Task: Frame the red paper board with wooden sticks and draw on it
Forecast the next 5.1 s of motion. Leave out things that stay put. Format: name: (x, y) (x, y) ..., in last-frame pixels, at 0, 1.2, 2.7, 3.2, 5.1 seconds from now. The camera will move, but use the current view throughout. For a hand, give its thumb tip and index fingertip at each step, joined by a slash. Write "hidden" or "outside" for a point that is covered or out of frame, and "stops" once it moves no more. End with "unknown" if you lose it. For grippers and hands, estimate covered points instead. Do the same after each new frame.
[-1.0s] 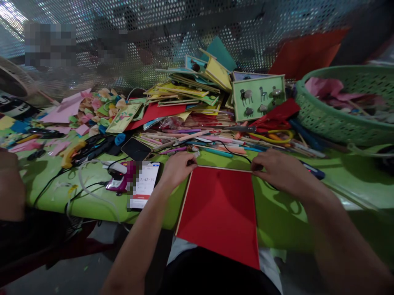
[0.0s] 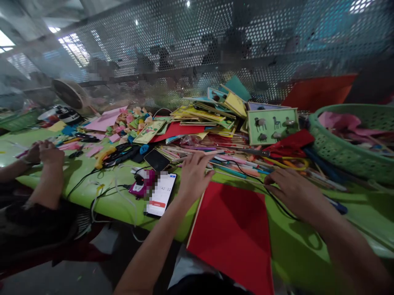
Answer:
thin wooden stick: (237, 173) (214, 168) (195, 165) (196, 168) (198, 169)
red and yellow scissors: (284, 161) (284, 161) (284, 161) (246, 151) (241, 147)
small red paper piece: (291, 145) (291, 145) (291, 145) (291, 145) (268, 145)
left hand: (212, 170)/(214, 156) (235, 160)/(237, 164) (215, 153)/(217, 156) (219, 157)/(221, 161) (222, 160)/(224, 163)
right hand: (265, 183)/(267, 186) (262, 176)/(263, 174) (264, 160)/(259, 152) (260, 155)/(262, 148) (281, 158)/(284, 151)

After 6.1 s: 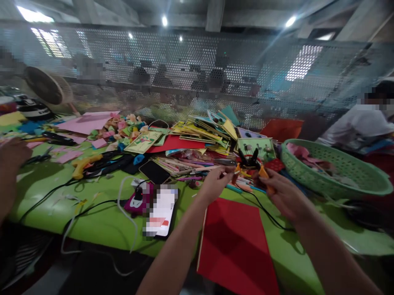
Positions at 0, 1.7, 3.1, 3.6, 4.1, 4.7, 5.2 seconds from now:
thin wooden stick: (215, 182) (212, 185) (212, 188) (212, 188) (212, 189) (207, 174) (213, 175)
orange-handled cutters: hidden (244, 184) (243, 183) (244, 183) (245, 182) (240, 167) (240, 166)
left hand: (234, 173)/(236, 175) (233, 178)/(236, 180) (233, 179)/(235, 180) (235, 178)/(236, 182) (233, 179)/(235, 183) (217, 168)/(223, 164) (219, 173)/(227, 165)

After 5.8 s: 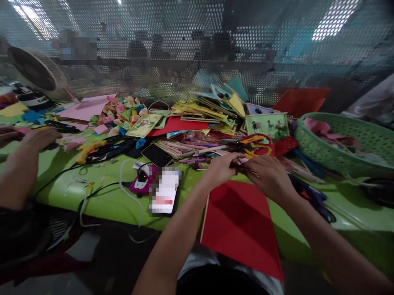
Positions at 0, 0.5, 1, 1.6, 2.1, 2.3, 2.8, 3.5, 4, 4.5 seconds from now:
thin wooden stick: (234, 165) (238, 178) (241, 179) (249, 178) (249, 179) (249, 179) (250, 166) (241, 177) stops
left hand: (237, 170)/(247, 158) (215, 170)/(217, 171) (212, 174)/(214, 175) (211, 175)/(214, 177) (212, 175)/(214, 176) (212, 175)/(214, 177) (211, 175)/(214, 177) (211, 173)/(214, 173) (216, 170)/(217, 170) (222, 194)/(223, 193)
right hand: (244, 170)/(242, 170) (256, 185)/(250, 183) (259, 186)/(251, 185) (264, 180)/(259, 178) (264, 184)/(261, 187) (264, 184)/(261, 188) (270, 177)/(266, 178) (259, 182)/(259, 184) (324, 189)/(324, 188) unknown

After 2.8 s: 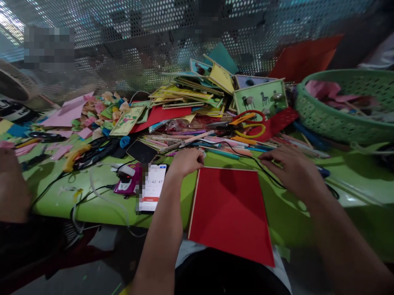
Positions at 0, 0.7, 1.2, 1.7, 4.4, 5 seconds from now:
thin wooden stick: (230, 154) (228, 165) (220, 164) stops
blue hot glue gun: (323, 173) (323, 173) (323, 173) hidden outside (355, 149)
left hand: (200, 166)/(202, 167) (199, 164)/(202, 163) (203, 160)/(204, 160) (208, 186)/(211, 184) (286, 151)/(283, 142) (366, 151)/(349, 158)
right hand: (261, 160)/(258, 161) (250, 166)/(251, 168) (324, 167)/(326, 164) unknown

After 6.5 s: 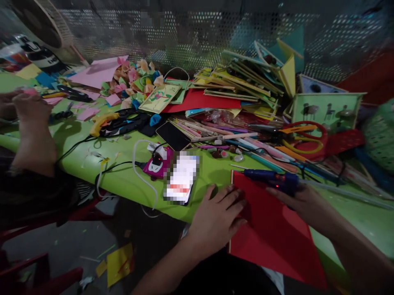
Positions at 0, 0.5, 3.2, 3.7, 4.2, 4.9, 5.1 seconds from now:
blue hot glue gun: (276, 180) (273, 179) (279, 180) (287, 181) stops
right hand: (266, 190)/(267, 193) (264, 188)/(268, 195) (278, 190)/(275, 199) (277, 191)/(288, 207) (275, 189)/(295, 210) stops

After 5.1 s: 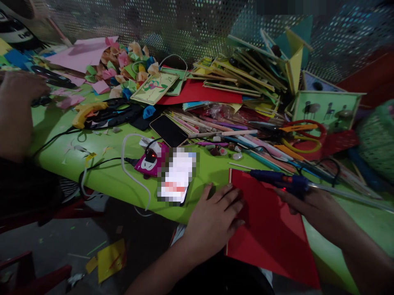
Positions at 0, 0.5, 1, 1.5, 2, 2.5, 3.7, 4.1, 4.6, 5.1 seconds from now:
blue hot glue gun: (284, 182) (286, 182) (293, 184) (287, 183) (285, 182) (301, 184) (294, 184) (298, 184) (307, 188) hidden
right hand: (276, 189)/(290, 209) (280, 191)/(287, 207) (294, 197)/(284, 199) (282, 193)/(281, 204) (288, 194)/(276, 197) (288, 193)/(309, 213) (287, 190)/(312, 216) (290, 192)/(308, 213) (296, 193)/(319, 220) unknown

